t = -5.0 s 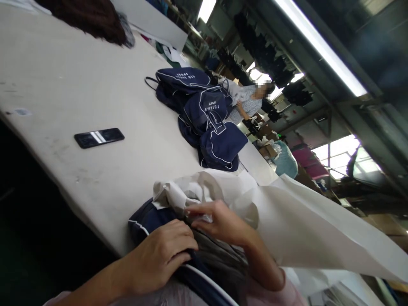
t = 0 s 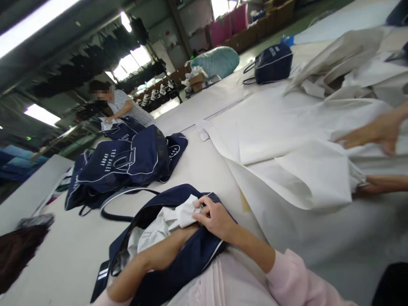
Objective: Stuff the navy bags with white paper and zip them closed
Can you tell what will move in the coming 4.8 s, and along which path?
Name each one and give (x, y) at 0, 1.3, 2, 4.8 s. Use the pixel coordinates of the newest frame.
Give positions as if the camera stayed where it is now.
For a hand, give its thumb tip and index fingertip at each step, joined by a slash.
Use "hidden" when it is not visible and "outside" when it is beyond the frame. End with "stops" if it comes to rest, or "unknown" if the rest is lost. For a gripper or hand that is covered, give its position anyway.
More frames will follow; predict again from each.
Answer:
navy bag with white piping: (167, 242) (164, 252) (177, 259) (117, 268)
crumpled white stuffing paper: (159, 228) outside outside hidden
right hand: (195, 216)/(197, 209) (185, 199)/(183, 204) (217, 221)/(213, 225) unknown

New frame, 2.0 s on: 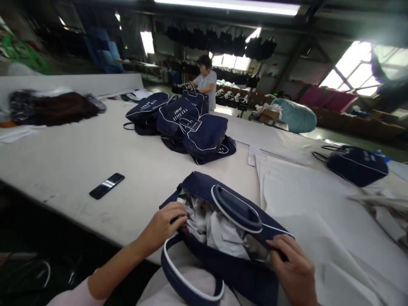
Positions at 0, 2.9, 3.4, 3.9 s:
navy bag with white piping: (220, 238) (203, 206) (213, 212) (212, 211)
crumpled white stuffing paper: (217, 229) hidden hidden (203, 213)
left hand: (185, 217)/(187, 217) (170, 208)/(178, 198) (176, 186)/(184, 182) (159, 214)/(161, 214)

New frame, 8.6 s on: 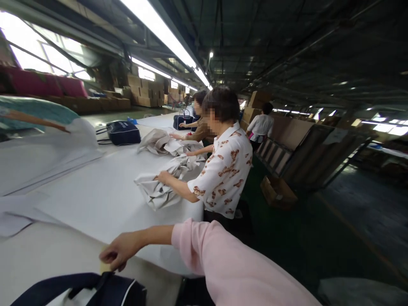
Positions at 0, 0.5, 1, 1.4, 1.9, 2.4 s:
navy bag with white piping: (86, 291) outside outside outside hidden hidden
crumpled white stuffing paper: (73, 298) outside outside outside outside hidden

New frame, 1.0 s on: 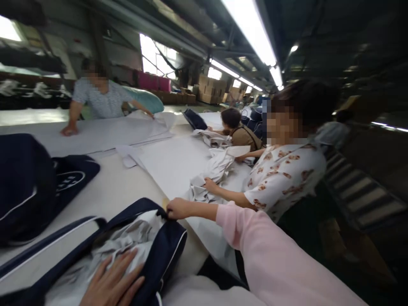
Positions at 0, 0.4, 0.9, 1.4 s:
navy bag with white piping: (108, 255) (80, 302) outside outside
crumpled white stuffing paper: (115, 253) (106, 267) (92, 284) outside
left hand: (137, 282)/(149, 265) (144, 275)/(150, 261) (137, 270)/(146, 263) (132, 269)/(125, 261)
right hand: (171, 217)/(172, 217) (178, 209)/(180, 214) (152, 219)/(159, 228) (122, 245)/(131, 258)

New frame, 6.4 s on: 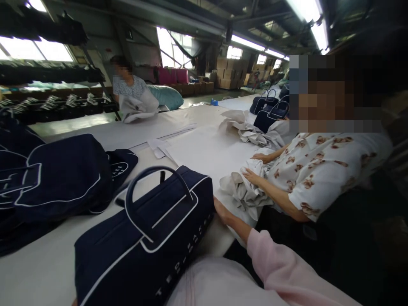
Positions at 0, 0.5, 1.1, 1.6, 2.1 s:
navy bag with white piping: hidden (132, 231) (145, 226) (163, 224) (162, 224)

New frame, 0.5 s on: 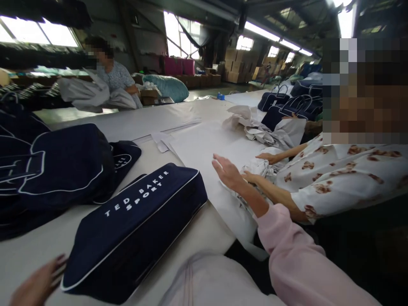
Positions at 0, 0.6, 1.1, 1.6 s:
navy bag with white piping: (134, 229) (147, 222) (165, 221) (164, 220)
right hand: (214, 162)/(214, 156) (170, 184)/(176, 174) (173, 191)/(178, 180) (191, 173)/(200, 171)

